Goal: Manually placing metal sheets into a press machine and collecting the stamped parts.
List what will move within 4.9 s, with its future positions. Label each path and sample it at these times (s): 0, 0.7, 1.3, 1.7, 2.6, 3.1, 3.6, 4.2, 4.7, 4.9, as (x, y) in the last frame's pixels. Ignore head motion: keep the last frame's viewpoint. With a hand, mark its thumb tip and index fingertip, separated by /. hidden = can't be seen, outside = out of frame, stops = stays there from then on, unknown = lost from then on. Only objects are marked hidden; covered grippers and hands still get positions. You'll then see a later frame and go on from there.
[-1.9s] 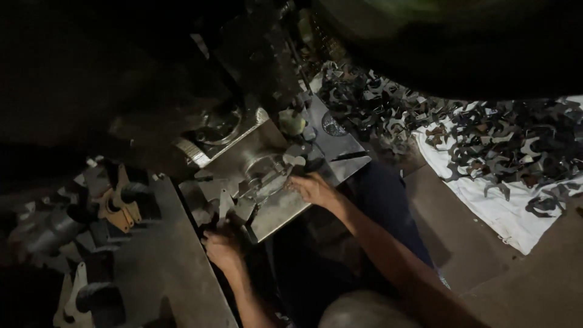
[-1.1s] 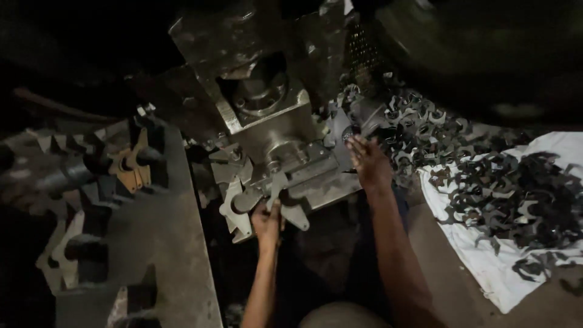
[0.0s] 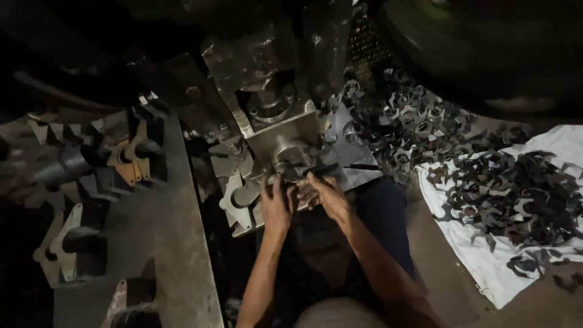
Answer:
notched steel plate: (293, 177) (294, 177) (289, 172) (314, 165) hidden hidden hidden hidden hidden hidden
notched steel plate: (231, 200) (231, 200) (226, 200) (250, 201) (284, 183) (291, 174) (294, 173) (299, 171) (398, 109) hidden
notched steel plate: hidden hidden hidden (238, 191) (238, 191) (238, 191) (238, 191) (232, 193) (284, 198) (289, 188)
left hand: (288, 186)/(278, 173) (283, 204)/(282, 198) (220, 204)/(221, 215) (244, 202)/(241, 202) (282, 199)/(277, 202) (276, 176)/(279, 171) (277, 198)/(275, 192) (220, 199)/(218, 208) (271, 197)/(274, 208) (275, 178)/(277, 190)
right hand: (313, 173)/(298, 186) (311, 186)/(306, 182) (307, 175)/(314, 151) (322, 167)/(315, 157) (297, 178)/(291, 185) (320, 166)/(307, 166) (318, 183)/(308, 178) (314, 170)/(319, 151) (371, 146)/(348, 143) (302, 193)/(298, 196)

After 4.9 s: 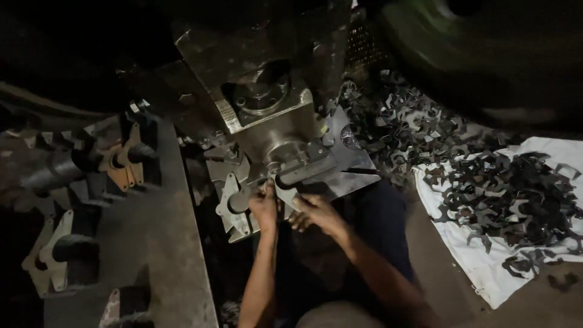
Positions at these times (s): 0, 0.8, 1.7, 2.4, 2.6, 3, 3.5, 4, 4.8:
notched steel plate: (284, 193) (279, 185) (289, 180) (294, 179) (300, 172) (398, 125) hidden hidden hidden
notched steel plate: (228, 204) (228, 204) (228, 204) (228, 204) (230, 196) (250, 197) (278, 193) (276, 187) (277, 192)
left hand: (270, 183)/(272, 196) (280, 205)/(278, 205) (284, 195)/(284, 189) (233, 205)/(222, 223) (228, 205)/(223, 216) (244, 205)/(235, 206) (265, 188)/(267, 198) (272, 199)/(269, 202) (272, 189)/(274, 185)
right hand: (297, 198)/(293, 201) (289, 190)/(288, 199) (303, 197)/(298, 196) (313, 180)/(313, 164) (316, 171)/(317, 155) (359, 159)/(341, 157) (286, 192)/(288, 207) (285, 188)/(285, 201) (309, 197)/(302, 195)

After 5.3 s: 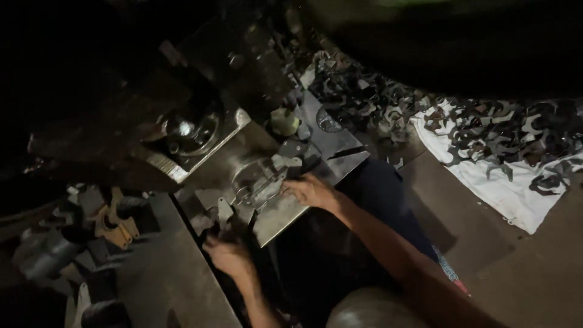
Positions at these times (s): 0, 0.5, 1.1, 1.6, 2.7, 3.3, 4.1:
notched steel plate: (224, 217) (215, 232) (210, 229) (261, 193) (262, 200) (268, 187) (316, 121)
notched steel plate: hidden hidden hidden (224, 223) (224, 223) (224, 223) (262, 206)
left hand: (236, 227)/(223, 234) (214, 236)/(214, 243) (212, 236)/(210, 242) (255, 203)/(259, 205) (256, 197)/(251, 192) (231, 229)/(228, 245) (254, 207)/(259, 213)
right hand: (293, 188)/(284, 181) (283, 178)/(279, 162) (300, 181)/(292, 197) (272, 196)/(276, 206) (290, 191)/(281, 193) (291, 188)/(283, 183) (308, 150)/(301, 153)

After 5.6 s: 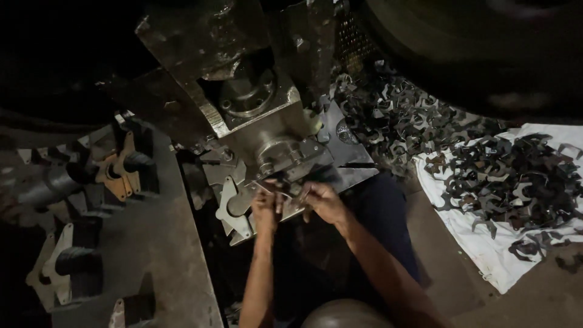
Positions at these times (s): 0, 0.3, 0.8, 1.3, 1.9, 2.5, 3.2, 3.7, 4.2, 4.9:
notched steel plate: (280, 190) (285, 184) (283, 184) (304, 169) hidden hidden hidden hidden hidden hidden
notched steel plate: (228, 208) (228, 208) (228, 208) (252, 207) (280, 190) (286, 178) (290, 182) (280, 180) (308, 164) hidden
notched steel plate: hidden hidden hidden (229, 204) (229, 204) (229, 204) (229, 204) (226, 207) (276, 203) (279, 192)
left hand: (271, 191)/(268, 186) (274, 206)/(274, 200) (228, 217)/(220, 231) (246, 209)/(244, 224) (267, 180)/(270, 189) (282, 191)/(271, 180) (246, 212)/(229, 205) (222, 220)/(223, 227) (268, 204)/(267, 206) (274, 202)/(273, 205)
right hand: (306, 194)/(299, 192) (307, 190)/(301, 186) (299, 184)/(298, 168) (312, 168)/(308, 161) (289, 189)/(286, 196) (304, 179)/(294, 184) (304, 191)/(299, 189) (294, 182)/(299, 166) (321, 161)/(317, 156) (290, 195)/(287, 201)

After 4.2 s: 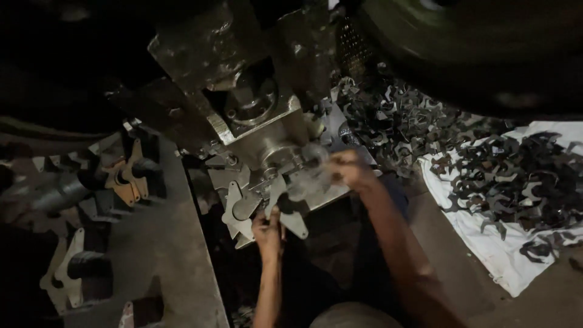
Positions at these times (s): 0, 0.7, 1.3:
notched steel plate: (282, 206) (284, 195) (299, 182)
left hand: (273, 207)/(272, 209) (280, 205)/(279, 208) (286, 198)/(279, 180)
right hand: (327, 165)/(323, 159) (296, 198)/(293, 205) (323, 171)/(305, 188)

